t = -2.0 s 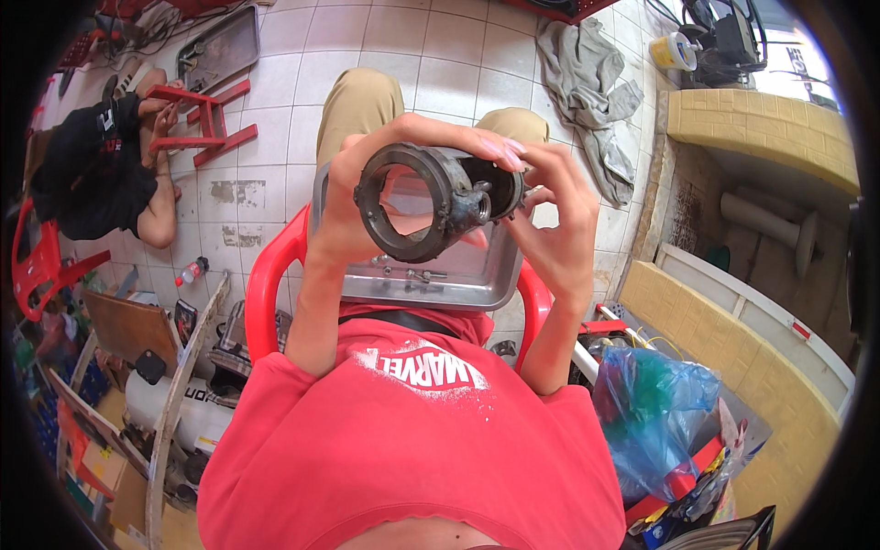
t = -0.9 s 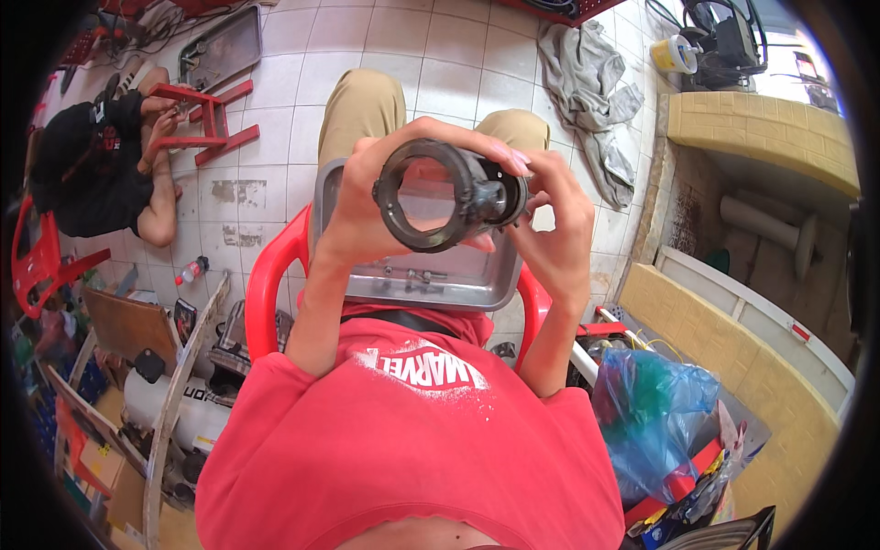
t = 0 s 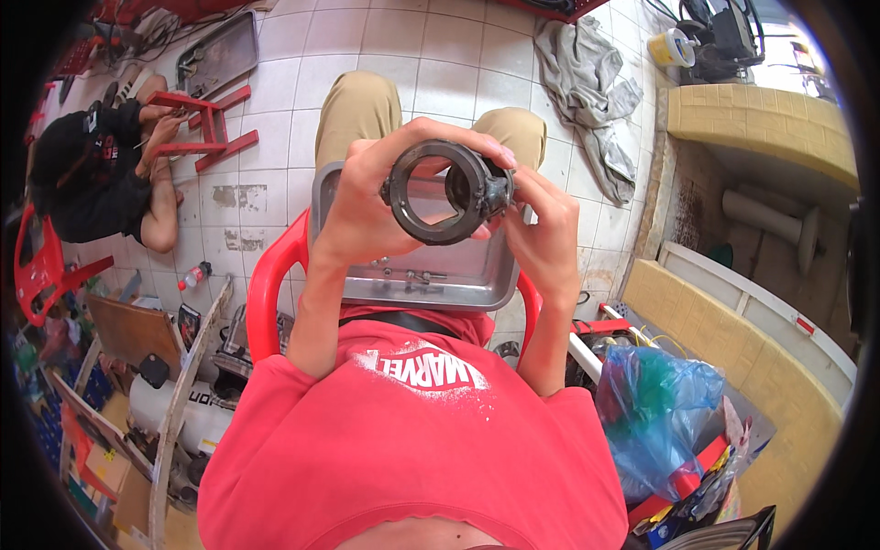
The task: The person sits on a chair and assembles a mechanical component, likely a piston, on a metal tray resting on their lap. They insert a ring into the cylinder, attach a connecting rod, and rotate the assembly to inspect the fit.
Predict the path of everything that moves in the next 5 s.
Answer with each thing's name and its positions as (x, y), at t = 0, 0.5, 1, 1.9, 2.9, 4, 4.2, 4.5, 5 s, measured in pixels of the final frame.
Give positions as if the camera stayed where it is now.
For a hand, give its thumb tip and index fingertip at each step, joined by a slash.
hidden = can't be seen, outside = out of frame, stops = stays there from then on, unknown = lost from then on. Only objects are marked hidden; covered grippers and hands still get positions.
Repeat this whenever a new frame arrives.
dark metal cylindrical frame with sprocket end: (448, 191) (446, 189) (445, 178) (440, 183) (419, 187) (435, 193) (435, 195) (427, 198) (390, 192)
left hand: (488, 236)/(486, 146) (486, 244)/(482, 153) (474, 238)/(474, 155) (467, 241)/(473, 159) (450, 253)/(446, 147) (469, 257)/(465, 160) (463, 258)/(457, 162) (455, 253)/(450, 161) (414, 249)/(396, 178)
right hand: (496, 204)/(502, 181) (482, 217)/(493, 183) (481, 215)/(485, 188) (466, 222)/(475, 199) (468, 217)/(469, 197) (463, 233)/(473, 201) (458, 241)/(459, 214) (461, 218)/(457, 218) (442, 234)/(445, 228)

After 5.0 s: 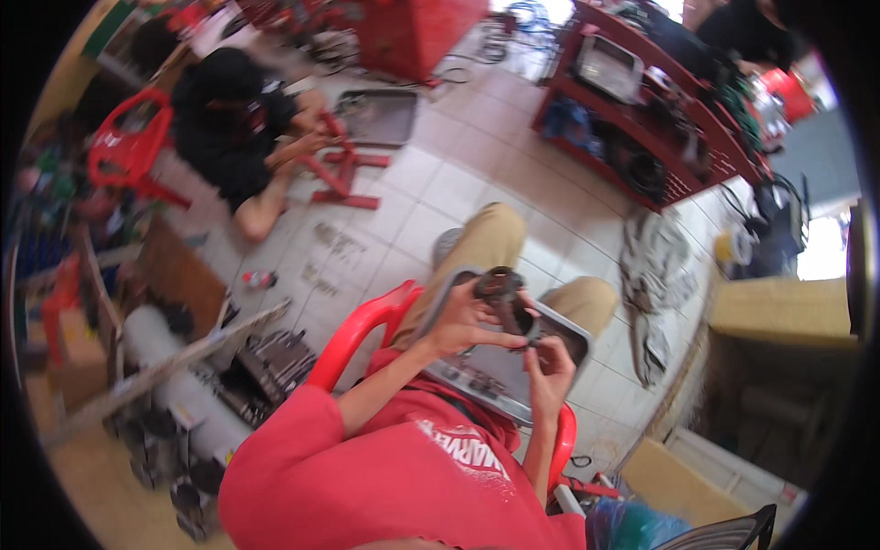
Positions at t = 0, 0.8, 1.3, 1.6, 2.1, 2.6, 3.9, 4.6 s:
dark metal cylindrical frame with sprocket end: (506, 302) (497, 301) (458, 273) (457, 280) (468, 280) (466, 286) (469, 284) (466, 278)
left hand: (514, 345)/(521, 293) (496, 330)/(511, 289) (462, 312)/(476, 258) (461, 319)/(476, 264) (476, 308)/(484, 263) (470, 322)/(483, 272) (473, 319)/(488, 267) (472, 310)/(484, 260)
right hand: (524, 348)/(528, 344) (514, 340)/(510, 346) (495, 313)/(499, 312) (500, 313)/(498, 320) (513, 301)/(514, 304) (511, 318)/(518, 317) (511, 324)/(516, 320) (509, 317)/(514, 316)

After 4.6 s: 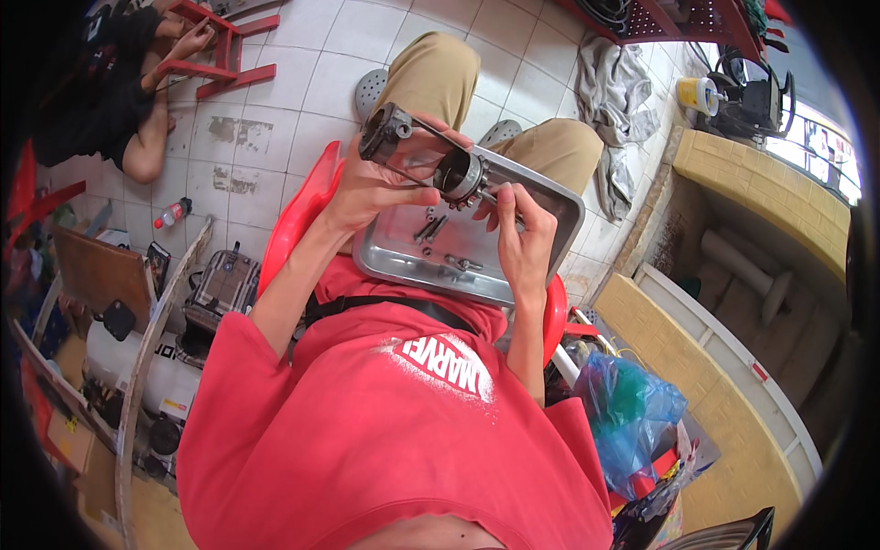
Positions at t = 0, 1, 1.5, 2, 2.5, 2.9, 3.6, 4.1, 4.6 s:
left hand: (439, 202)/(443, 122) (431, 214)/(431, 141) (437, 198)/(434, 131) (435, 200)/(431, 135) (431, 196)/(429, 130) (429, 192)/(424, 125) (435, 193)/(435, 131) (430, 191)/(426, 124) (434, 194)/(430, 123)

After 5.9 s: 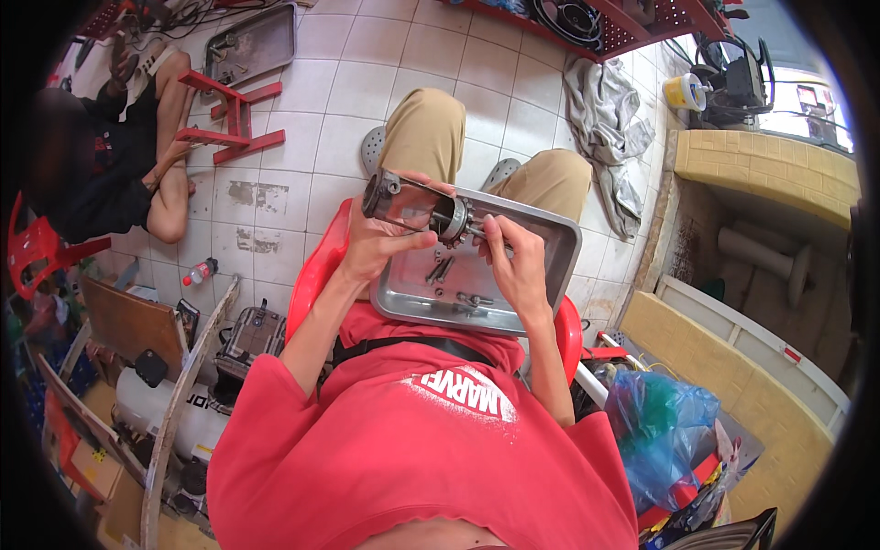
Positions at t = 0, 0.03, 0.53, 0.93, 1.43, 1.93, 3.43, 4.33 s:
left hand: (436, 238)/(427, 178) (436, 238)/(427, 178) (439, 239)/(430, 176) (439, 239)/(429, 177) (436, 238)/(425, 177) (435, 240)/(429, 179) (438, 237)/(434, 178) (416, 229)/(422, 168)
right hand: (478, 230)/(485, 227) (479, 232)/(486, 228) (480, 227)/(482, 228) (481, 226)/(481, 228) (473, 238)/(485, 232) (484, 228)/(486, 229) (494, 218)/(492, 223) (482, 234)/(485, 237)

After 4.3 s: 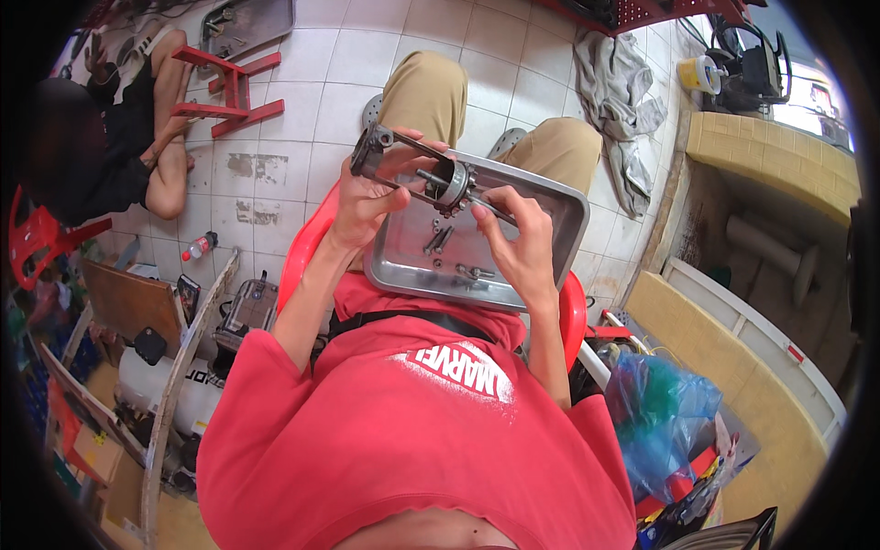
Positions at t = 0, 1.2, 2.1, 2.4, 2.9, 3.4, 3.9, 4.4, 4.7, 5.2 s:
dark metal cylindrical frame with sprocket end: (411, 169) (404, 164) (416, 174) (419, 176) (422, 179) (424, 180) (422, 179) (424, 181) stops
long threaded steel bolt: (472, 199) (466, 202) (469, 213) stops
left hand: (407, 195)/(415, 131) (397, 184)/(409, 124) (411, 196)/(426, 139) (418, 200)/(429, 142) (425, 205)/(434, 145) (430, 207)/(436, 148) (420, 203)/(434, 144) (417, 201)/(436, 146) (422, 205)/(440, 148) (425, 206)/(440, 147)
right hand: (481, 202)/(484, 205) (479, 207)/(501, 181) (493, 209)/(496, 190) (494, 212)/(491, 193) (483, 216)/(498, 186) (491, 206)/(499, 187) (492, 207)/(502, 191) (508, 206)/(506, 193) (496, 207)/(509, 185) (490, 212)/(503, 187)

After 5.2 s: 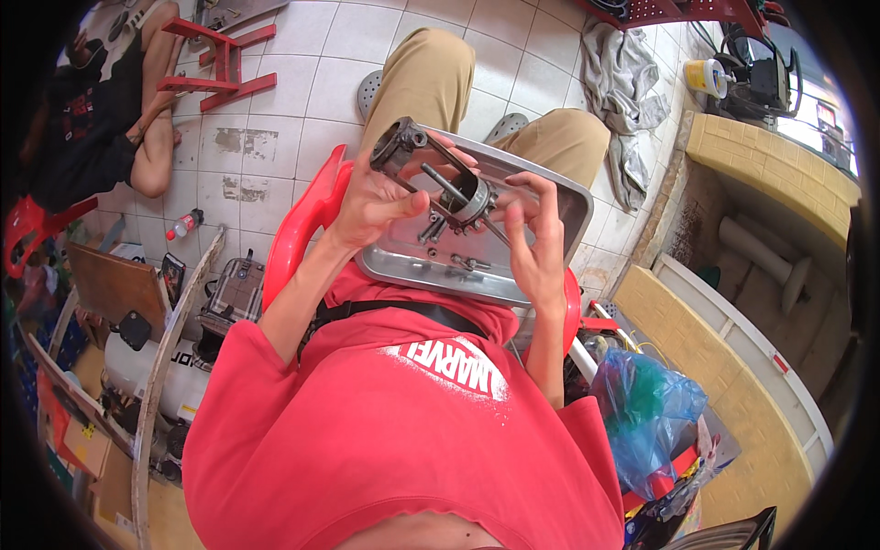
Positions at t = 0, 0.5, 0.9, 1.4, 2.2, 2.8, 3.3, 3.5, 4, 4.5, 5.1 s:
long threaded steel bolt: (476, 210) (470, 206) (468, 201) (467, 203) (457, 192) stops
left hand: (427, 199)/(445, 133) (426, 192)/(443, 134) (421, 188)/(436, 128) (424, 191)/(442, 133) (412, 182)/(435, 127) stops
right hand: (493, 205)/(508, 180) (479, 231)/(500, 190) (482, 216)/(503, 179) (485, 222)/(507, 186) (488, 218)/(505, 189) (495, 211)/(520, 185) (489, 213)/(513, 187) (489, 216)/(511, 189) (489, 217)/(516, 186) (482, 225)/(517, 187) (488, 219)/(516, 185)

